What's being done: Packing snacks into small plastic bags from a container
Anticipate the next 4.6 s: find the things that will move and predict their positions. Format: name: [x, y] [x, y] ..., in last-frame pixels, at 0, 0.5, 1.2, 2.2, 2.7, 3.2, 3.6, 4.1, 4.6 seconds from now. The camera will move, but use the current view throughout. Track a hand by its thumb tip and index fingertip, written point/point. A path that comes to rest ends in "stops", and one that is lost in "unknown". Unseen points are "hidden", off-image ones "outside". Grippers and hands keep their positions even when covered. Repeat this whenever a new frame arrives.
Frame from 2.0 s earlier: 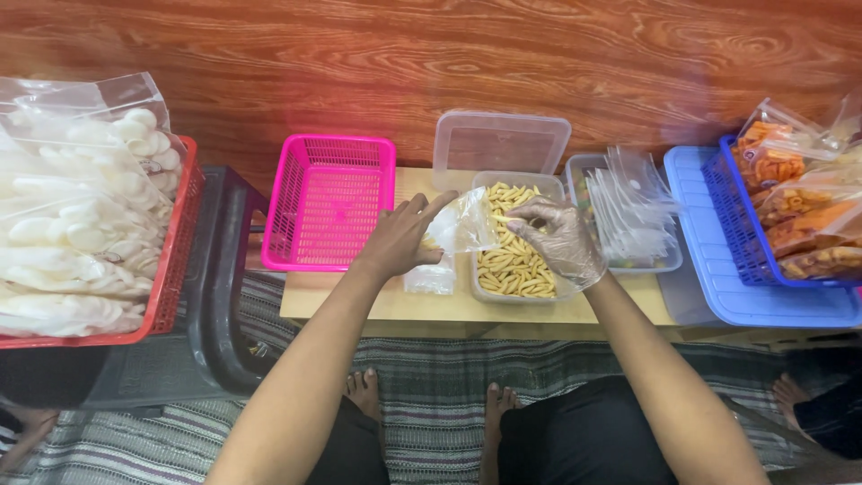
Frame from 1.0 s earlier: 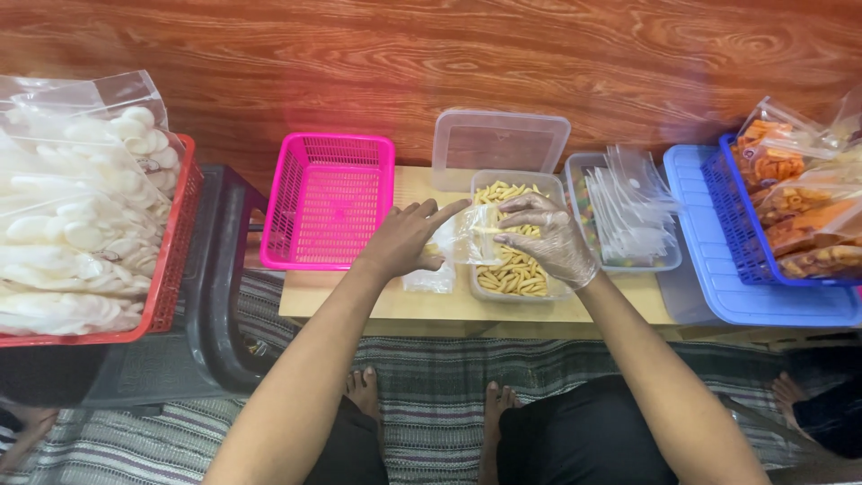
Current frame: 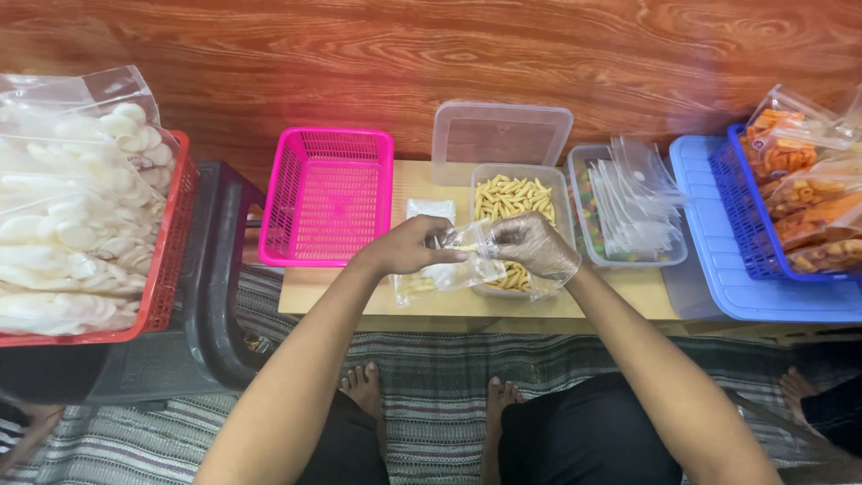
small clear plastic bag: [447, 265] [439, 264] [436, 271] [446, 257] [461, 252] [468, 249] [473, 240] [469, 243] [456, 232]
left hand: [458, 260]/[453, 247] [444, 253]/[443, 243] [458, 250]/[452, 245] [449, 243]/[450, 241] [449, 257]/[453, 253] [454, 253]/[452, 247] [461, 236]/[448, 239] [464, 254]/[465, 246] [434, 255]/[436, 244]
right hand: [481, 257]/[485, 246] [486, 223]/[474, 232] [468, 248]/[461, 237] [484, 230]/[475, 227] [490, 223]/[482, 215] [496, 215]/[489, 206] [504, 207]/[499, 196] [497, 209]/[490, 203] [513, 219]/[506, 208]

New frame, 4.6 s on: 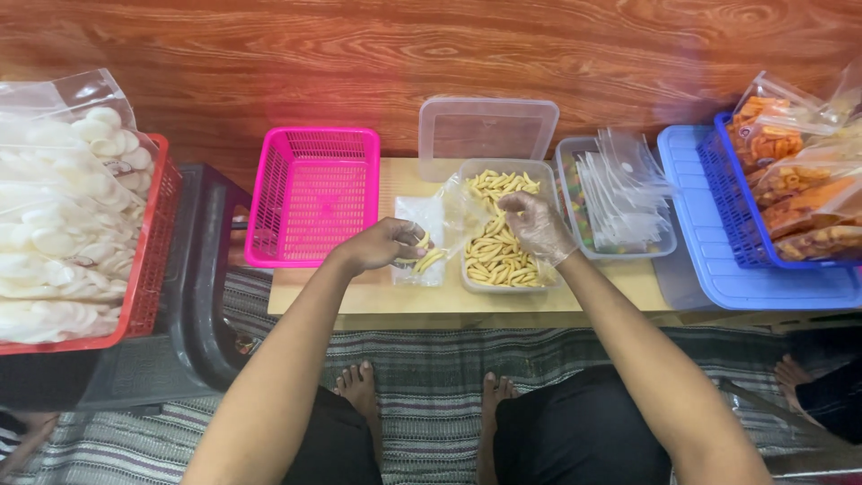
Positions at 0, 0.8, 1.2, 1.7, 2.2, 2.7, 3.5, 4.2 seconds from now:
small clear plastic bag: [444, 229] [440, 239] [443, 239] [441, 243] [443, 225] [429, 217] [435, 240] [431, 266]
yellow snack stick: hidden hidden [516, 193] [465, 228] [462, 212] [465, 218] [470, 227] [454, 239]
left hand: [423, 252]/[425, 241] [422, 260]/[423, 247] [422, 258]/[425, 243] [421, 261]/[428, 245] [455, 263]/[438, 189] [444, 244]/[430, 177] [447, 264]/[452, 198] [448, 270]/[451, 221]
right hand: [502, 214]/[494, 203] [504, 237]/[507, 234] [521, 196]/[517, 190] [475, 237]/[469, 234] [469, 221]/[465, 214] [488, 206]/[489, 195] [468, 229]/[473, 219] [467, 245]/[472, 234]

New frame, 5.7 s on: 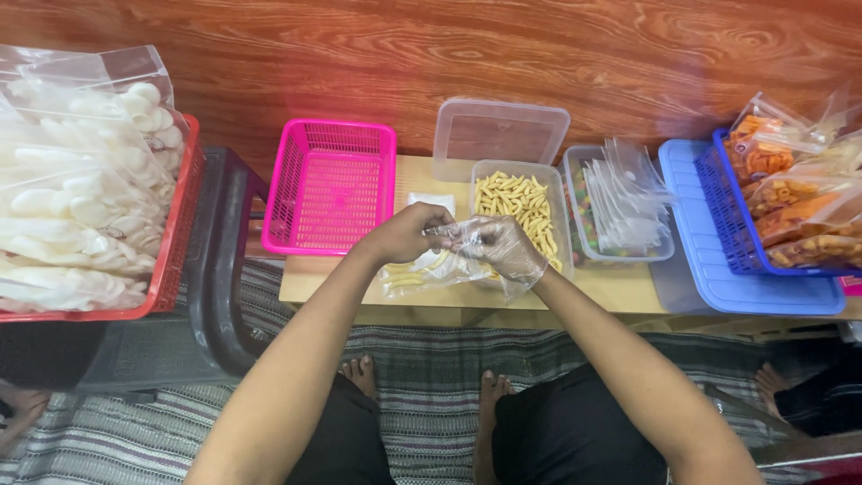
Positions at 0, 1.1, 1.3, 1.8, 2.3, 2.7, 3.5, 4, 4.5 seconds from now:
yellow snack stick: hidden hidden hidden [458, 254] [456, 255] [454, 252] [444, 243] hidden hidden
left hand: [450, 247]/[453, 234] [423, 273]/[437, 247] [426, 271]/[438, 249] [432, 265]/[444, 249] [441, 261]/[445, 257] [447, 262]/[450, 259] [437, 255]/[436, 253] [444, 255]/[441, 252] [451, 250]/[449, 247]
right hand: [450, 254]/[455, 248] [456, 255]/[461, 252] [454, 275]/[458, 266] [464, 264]/[466, 253] [463, 267]/[465, 257] [463, 264]/[464, 252] [503, 246]/[491, 246] [468, 262]/[457, 262] [467, 263]/[457, 261]

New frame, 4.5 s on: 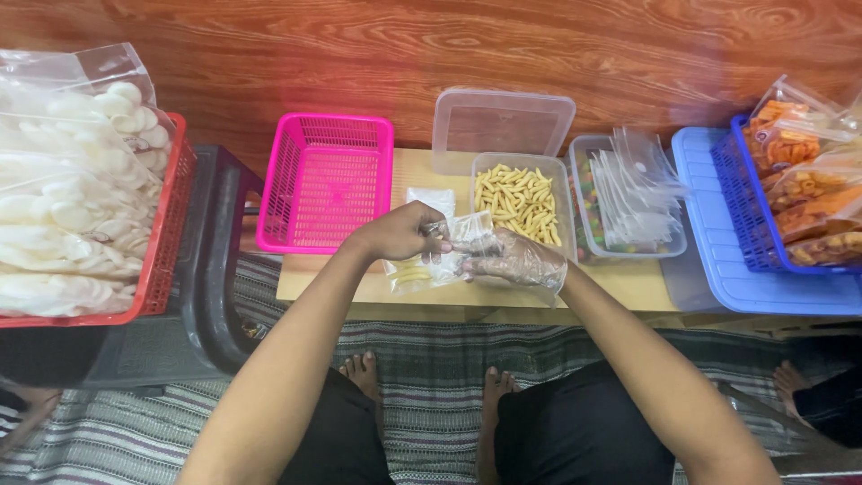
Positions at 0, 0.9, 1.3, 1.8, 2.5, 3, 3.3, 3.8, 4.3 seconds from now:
small clear plastic bag: [438, 256] [445, 239] [450, 229] [440, 213] [449, 221] [447, 224] [446, 226] [445, 225] [448, 234]
yellow snack stick: hidden hidden hidden hidden hidden hidden [514, 211] [498, 211] [487, 227]
left hand: [447, 249]/[445, 246] [443, 231]/[440, 235] [436, 230]/[437, 231] [419, 210]/[422, 211] [426, 217]/[434, 217] [428, 219]/[434, 219] [427, 217]/[433, 217] [425, 219]/[433, 218] [429, 224]/[436, 225]
right hand: [462, 263]/[452, 262] [478, 240]/[462, 226] [484, 232]/[482, 209] [523, 247]/[507, 235] [510, 253]/[510, 243] [505, 238]/[506, 236] [518, 211]/[520, 202] [506, 218]/[509, 204] [497, 235]/[497, 222]

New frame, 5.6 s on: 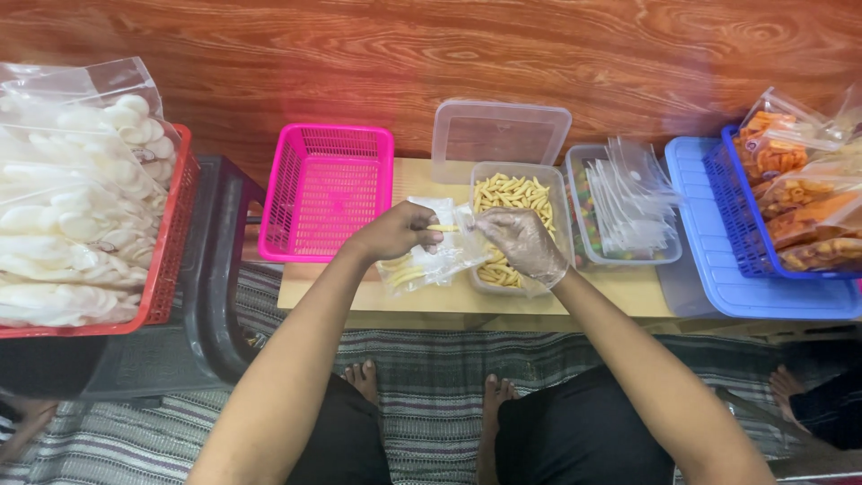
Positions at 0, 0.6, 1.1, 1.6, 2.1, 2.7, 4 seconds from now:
right hand: [476, 226]/[471, 228] [479, 229]/[465, 231] [479, 241]/[465, 236] [455, 271]/[444, 251] [455, 268]/[444, 245] [471, 256]/[459, 237] [479, 242]/[469, 228]

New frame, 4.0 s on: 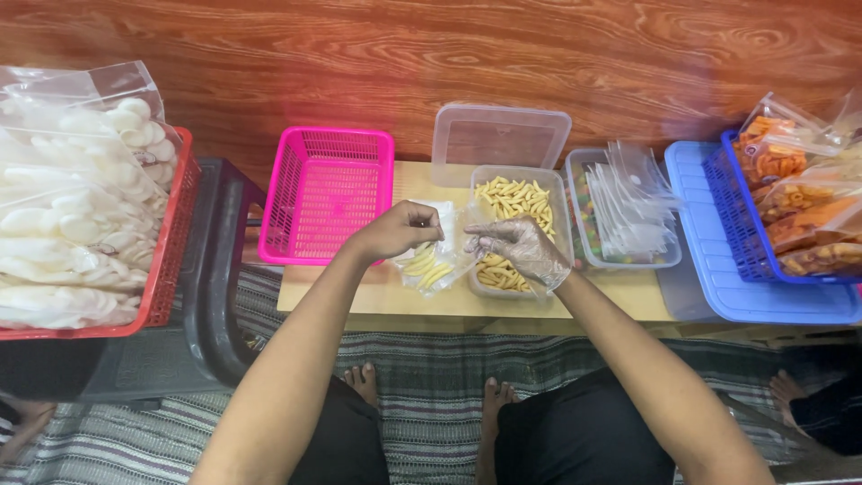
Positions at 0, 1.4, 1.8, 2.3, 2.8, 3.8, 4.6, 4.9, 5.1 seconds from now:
small clear plastic bag: [442, 251] [453, 253] [450, 243] [447, 240] [454, 237] [458, 229] [443, 219] stops
left hand: [442, 238]/[437, 239] [445, 242]/[436, 242] [441, 231]/[439, 233] [441, 227]/[440, 225] [443, 225]/[444, 220] [449, 219]/[445, 203] [432, 232]/[430, 220] [435, 244]/[434, 227] [435, 243]/[435, 227]
right hand: [478, 246]/[468, 232] [481, 239]/[472, 224] [481, 233]/[475, 215] [483, 230]/[475, 213] [487, 228]/[481, 210] [492, 221]/[486, 204] [504, 253]/[497, 240] [501, 254]/[496, 244] [512, 238]/[506, 225]

